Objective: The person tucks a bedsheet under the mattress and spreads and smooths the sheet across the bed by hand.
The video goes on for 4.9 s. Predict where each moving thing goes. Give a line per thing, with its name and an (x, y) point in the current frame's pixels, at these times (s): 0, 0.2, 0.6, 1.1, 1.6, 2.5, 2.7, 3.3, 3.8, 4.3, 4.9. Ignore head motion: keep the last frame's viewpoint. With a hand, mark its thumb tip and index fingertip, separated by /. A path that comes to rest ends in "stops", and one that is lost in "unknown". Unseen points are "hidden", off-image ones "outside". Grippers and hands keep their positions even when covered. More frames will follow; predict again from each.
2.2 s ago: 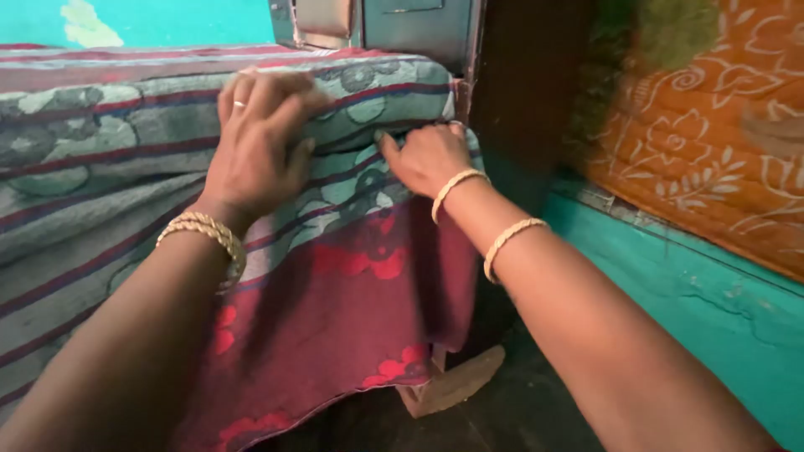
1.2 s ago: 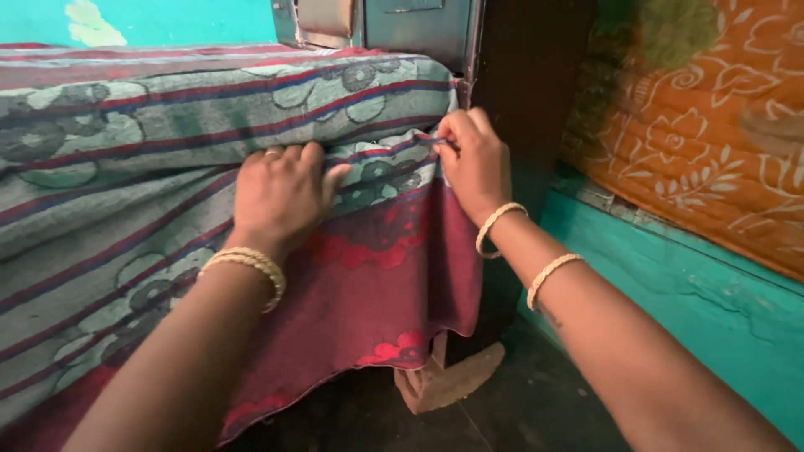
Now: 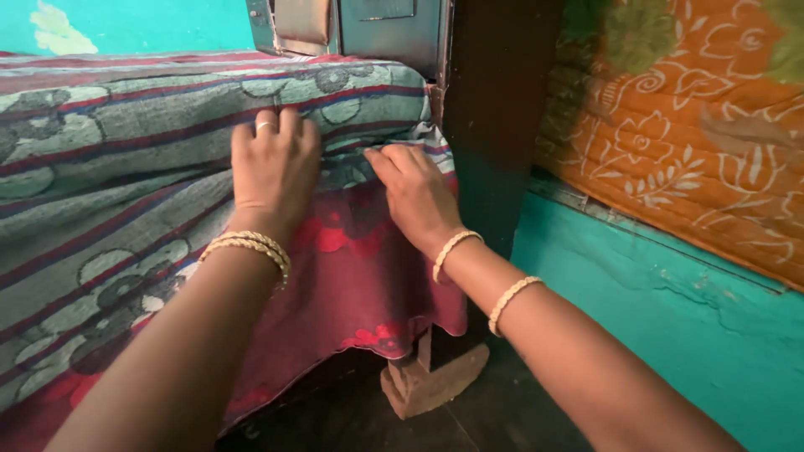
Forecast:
striped floral maroon and grey bedsheet: (207, 176) (198, 183) (209, 180) (195, 172) (196, 181) (181, 173) (185, 174) (177, 168) (148, 158) (143, 156) (125, 161)
left hand: (304, 143)/(303, 141) (299, 165)/(295, 164) (339, 185)/(319, 173) (313, 186)/(306, 161) (325, 172)/(310, 178) (283, 195)/(286, 153) (230, 246)/(213, 199) (211, 209)/(177, 203) (165, 206)/(164, 182) (168, 193)/(171, 175) (228, 198)/(217, 192)
right hand: (387, 177)/(365, 151) (349, 170)/(354, 160) (342, 155)/(354, 161) (322, 150)/(338, 164) (380, 187)/(406, 143) (297, 177)/(299, 156) (286, 163)/(304, 172) (287, 164)/(312, 168) (181, 181)/(208, 186) (250, 178)/(260, 165) (260, 179)/(273, 169)

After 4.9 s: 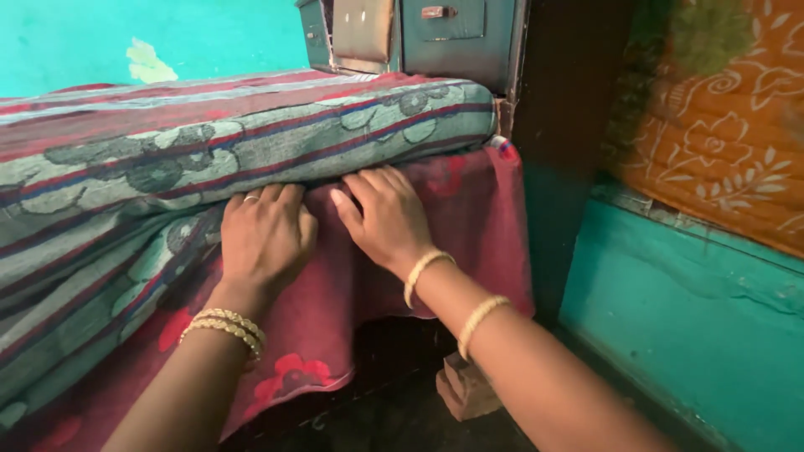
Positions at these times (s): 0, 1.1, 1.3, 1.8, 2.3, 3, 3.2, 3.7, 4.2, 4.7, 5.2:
striped floral maroon and grey bedsheet: (226, 178) (228, 181) (223, 184) (222, 172) (245, 161) (256, 165) (267, 169) (269, 169) (243, 177) (234, 185) (238, 178)
left hand: (306, 210)/(296, 205) (348, 201)/(330, 191) (356, 192)/(333, 194) (381, 187)/(363, 181) (379, 188)/(374, 182) (387, 187)/(375, 183) (387, 183)/(371, 187) (381, 188)/(374, 182) (377, 173)/(386, 159) (388, 180)/(378, 194) (399, 180)/(383, 187)
right hand: (334, 193)/(345, 184) (358, 187)/(349, 179) (393, 184)/(395, 166) (396, 170)/(395, 167) (389, 161)/(398, 172) (393, 161)/(402, 171) (403, 175)/(417, 175) (395, 156)/(408, 172) (399, 160)/(422, 174) (412, 169)/(427, 173) (408, 175)/(426, 175)

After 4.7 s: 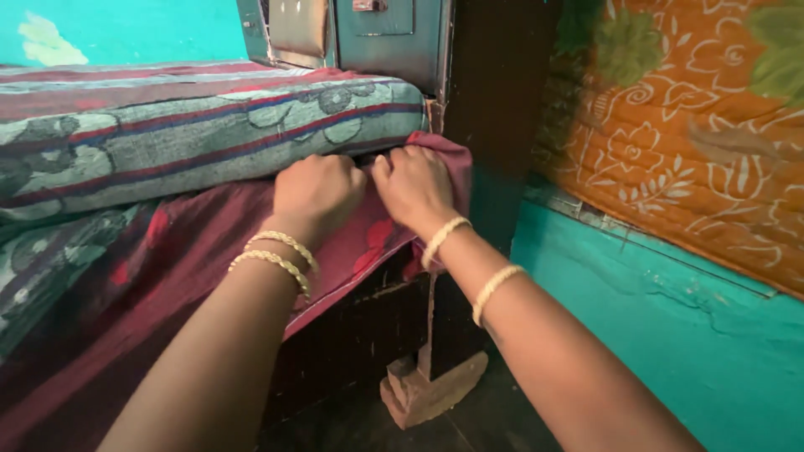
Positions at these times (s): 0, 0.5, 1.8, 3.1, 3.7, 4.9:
striped floral maroon and grey bedsheet: (195, 172) (199, 165) (214, 159) (228, 159) (209, 158) (226, 159)
left hand: (356, 169)/(346, 184) (367, 171)/(350, 178) (351, 164)/(348, 165) (404, 201)/(374, 169) (376, 190)/(379, 158) (372, 191)/(376, 177)
right hand: (379, 160)/(394, 165) (376, 166)/(393, 166) (432, 142)/(431, 141) (419, 191)/(414, 155) (397, 157)/(400, 161) (387, 153)/(390, 164)

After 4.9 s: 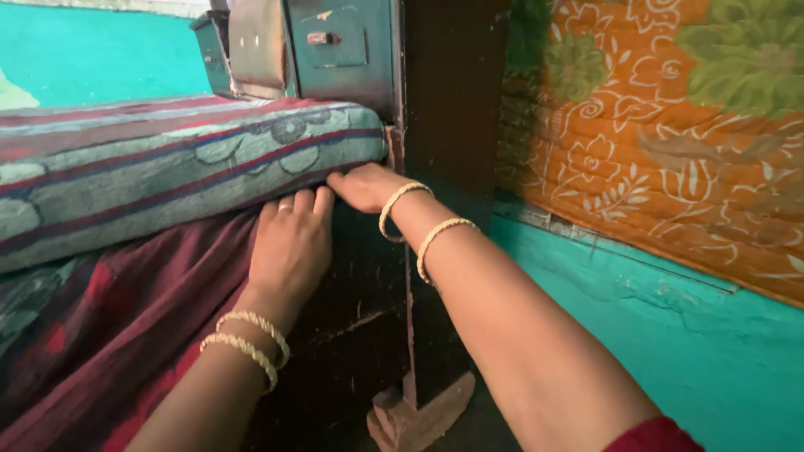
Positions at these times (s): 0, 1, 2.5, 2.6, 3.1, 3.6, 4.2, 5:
striped floral maroon and grey bedsheet: (170, 198) (158, 178) (34, 168) (26, 171) (13, 162) outside outside outside
left hand: (319, 218)/(322, 204) (260, 223)/(275, 184) (113, 229)/(122, 229) (136, 249)/(125, 233) (67, 255)/(72, 203) (6, 274)/(16, 231) (18, 251)/(15, 250) (82, 243)/(74, 238)
right hand: (336, 180)/(341, 190) (310, 161)/(306, 159) (143, 204)/(193, 225) (152, 205)/(197, 224) (96, 237)/(113, 225) (82, 244)/(117, 235) (162, 188)/(153, 190) (172, 208)/(148, 206)

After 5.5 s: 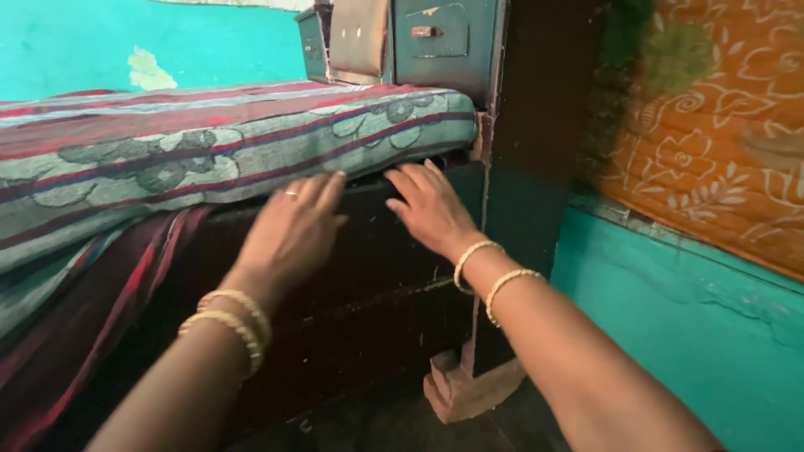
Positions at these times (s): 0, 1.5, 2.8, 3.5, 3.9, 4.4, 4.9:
striped floral maroon and grey bedsheet: (188, 166) (85, 157) outside outside outside outside outside
left hand: (345, 217)/(337, 173) (111, 229)/(137, 201) (69, 239)/(62, 216) outside outside outside outside
right hand: (388, 203)/(389, 173) (157, 219)/(146, 202) (94, 255)/(103, 211) (94, 279)/(101, 221) (45, 284)/(21, 228) (16, 311)/outside (54, 274)/(33, 228)

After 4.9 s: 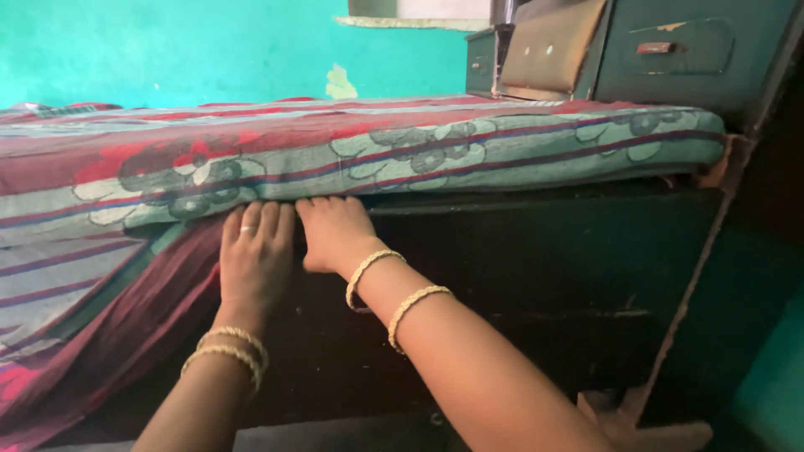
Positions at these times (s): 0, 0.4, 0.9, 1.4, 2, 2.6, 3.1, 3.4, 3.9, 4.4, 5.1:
striped floral maroon and grey bedsheet: (289, 169) (280, 177) (285, 171) (308, 170) (339, 165) (388, 162) (410, 163) (433, 172) (428, 169) (433, 167) (478, 165)
left hand: (285, 236)/(287, 213) (272, 240)/(265, 225) (328, 247)/(306, 220) (287, 247)/(284, 237) (378, 241)/(372, 230) (469, 232)/(458, 210) (529, 234)/(524, 207) (497, 192)/(522, 133) (476, 185)/(491, 155) (490, 185)/(504, 146) (608, 206)/(601, 140)
right hand: (314, 254)/(309, 216) (330, 268)/(346, 227) (331, 255)/(346, 228) (435, 196)/(448, 187) (448, 205)/(448, 198) (464, 208)/(457, 201) (633, 194)/(636, 192) (603, 184)/(585, 127) (594, 179)/(583, 141) (607, 152)/(618, 129) (613, 135)/(631, 148)

